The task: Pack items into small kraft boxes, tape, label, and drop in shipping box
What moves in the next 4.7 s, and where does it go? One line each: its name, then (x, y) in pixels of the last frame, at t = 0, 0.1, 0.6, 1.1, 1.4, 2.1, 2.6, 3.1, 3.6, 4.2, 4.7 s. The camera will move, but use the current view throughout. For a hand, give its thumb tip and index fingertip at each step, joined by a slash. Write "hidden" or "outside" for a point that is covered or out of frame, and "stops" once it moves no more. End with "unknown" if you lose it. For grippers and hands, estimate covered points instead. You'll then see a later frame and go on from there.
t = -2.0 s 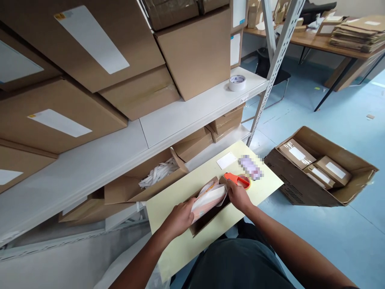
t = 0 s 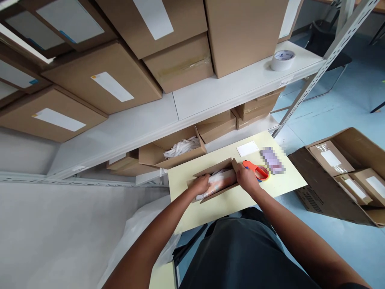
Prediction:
pink and white wrapped packet: (217, 183) (216, 183) (212, 181) (207, 183) (207, 185) (206, 182) (202, 182) (204, 179) (204, 179) hidden hidden
left hand: (210, 185)/(211, 179) (210, 185)/(211, 180) (211, 183)/(209, 178) (197, 192)/(201, 181) (195, 196)/(197, 181) (200, 190)/(200, 189) (206, 190)/(200, 183) (205, 189)/(202, 182) (204, 188)/(202, 186) (200, 182)/(199, 174) (201, 183)/(199, 175)
right hand: (240, 172)/(237, 166) (236, 173)/(234, 166) (223, 202)/(217, 184) (220, 207)/(203, 188) (215, 208)/(200, 191) (215, 208)/(202, 193) (213, 201)/(206, 187) (224, 190)/(223, 177) (221, 175)/(215, 158) (242, 173)/(240, 166) (252, 176)/(251, 175)

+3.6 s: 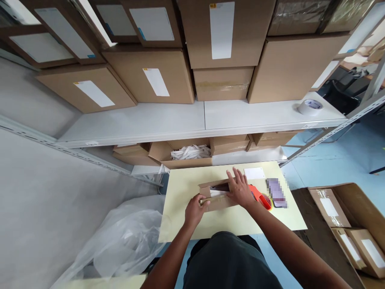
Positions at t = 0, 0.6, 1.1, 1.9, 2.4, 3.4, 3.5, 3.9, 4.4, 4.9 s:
small kraft box: (218, 195) (223, 195) (222, 194) (219, 200) (212, 203) (212, 203) (212, 201) (216, 199) (220, 197) (227, 198)
orange and blue tape dispenser: (260, 198) (257, 197) (259, 196) (234, 193) (234, 196) (219, 195) (218, 194) (214, 195) (231, 194) (241, 196)
left hand: (207, 202)/(205, 198) (206, 194)/(205, 185) (206, 196)/(205, 186) (205, 198)/(204, 188) (209, 195)/(214, 197) (198, 204)/(198, 201) (197, 205)/(196, 197) (209, 202)/(203, 184) (206, 201)/(204, 185) (221, 212)/(223, 185)
right hand: (228, 193)/(227, 175) (248, 198)/(247, 189) (256, 203)/(255, 202) (233, 196)/(237, 195) (231, 199)/(233, 198) (212, 198)/(219, 198) (211, 198)/(218, 197) (207, 199)/(217, 196) (229, 197)/(236, 194) (241, 198)/(248, 197)

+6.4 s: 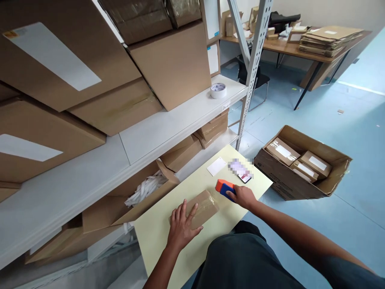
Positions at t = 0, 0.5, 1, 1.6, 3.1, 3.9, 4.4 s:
orange and blue tape dispenser: (227, 189) (218, 194) (235, 201) (245, 203) (233, 207) (229, 205) (232, 209)
left hand: (198, 225)/(196, 205) (199, 220)/(196, 202) (216, 208)/(214, 199) (199, 220)/(196, 194) (200, 189)/(199, 193) (196, 192)/(192, 193) (201, 196)/(200, 196)
right hand: (227, 193)/(232, 193) (220, 200)/(222, 199) (236, 204)/(238, 209) (248, 206)/(247, 212) (236, 206)/(241, 212) (227, 194)/(228, 203) (230, 196)/(228, 205)

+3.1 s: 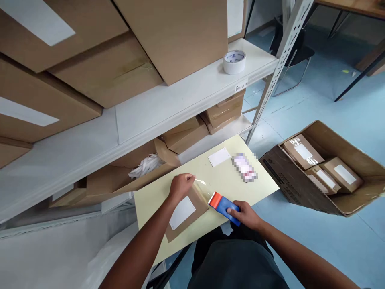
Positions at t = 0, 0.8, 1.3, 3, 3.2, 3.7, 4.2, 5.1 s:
small kraft box: (184, 212) (184, 212) (183, 213) (183, 203) (182, 204) (180, 207) (179, 200) (176, 206)
orange and blue tape dispenser: (225, 208) (223, 202) (224, 206) (216, 198) (221, 215) (224, 222) (218, 204) (219, 218)
left hand: (194, 181)/(193, 184) (192, 181)/(188, 179) (194, 186)/(195, 185) (198, 180)/(199, 180) (183, 178)/(184, 178) (186, 184)/(183, 177) (200, 190)/(199, 188) (202, 206)/(203, 193)
right hand: (227, 209)/(233, 214) (223, 190)/(222, 199) (225, 193)/(221, 201) (220, 187)/(215, 196) (222, 200)/(218, 209) (224, 207)/(219, 215) (221, 193)/(215, 199) (221, 205)/(217, 212)

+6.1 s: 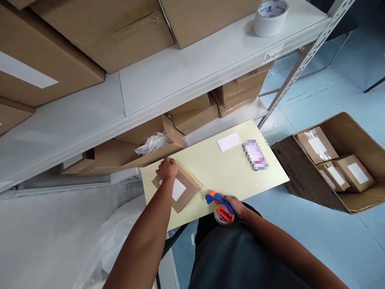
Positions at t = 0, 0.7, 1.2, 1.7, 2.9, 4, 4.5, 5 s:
small kraft box: (177, 186) (181, 181) (181, 182) (181, 183) (180, 183) (187, 185) (184, 191) (187, 190)
orange and blue tape dispenser: hidden (218, 192) (223, 200) (214, 212) (172, 67) (175, 63) stops
left hand: (171, 161)/(171, 159) (195, 163)/(196, 164) (193, 161)/(195, 162) (192, 160)/(194, 161) (189, 161)/(191, 163) (197, 202)/(201, 189) (198, 199)/(196, 185) (218, 160)/(223, 152)

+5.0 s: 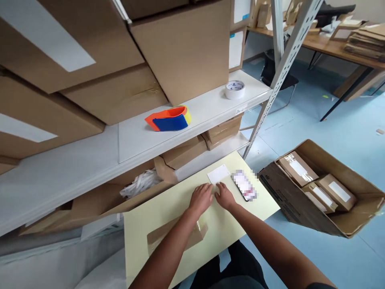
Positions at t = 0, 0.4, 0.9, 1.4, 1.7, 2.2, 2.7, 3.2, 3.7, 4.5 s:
white adhesive label: (218, 173) (216, 174) (216, 174) (206, 172) (202, 179) (199, 184) (167, 202) (118, 259) outside outside
left hand: (210, 195)/(214, 186) (211, 183)/(213, 181) (214, 182)/(214, 183) (205, 173)/(205, 167) (196, 178)/(193, 175) (191, 186)/(192, 186) (151, 211)/(157, 208) outside outside outside
right hand: (216, 194)/(215, 184) (225, 207)/(221, 201) (224, 192)/(223, 186) (212, 176)/(213, 165) (215, 176)/(209, 172) (210, 176)/(206, 171) (198, 180)/(196, 182) (118, 286)/(131, 285) outside outside

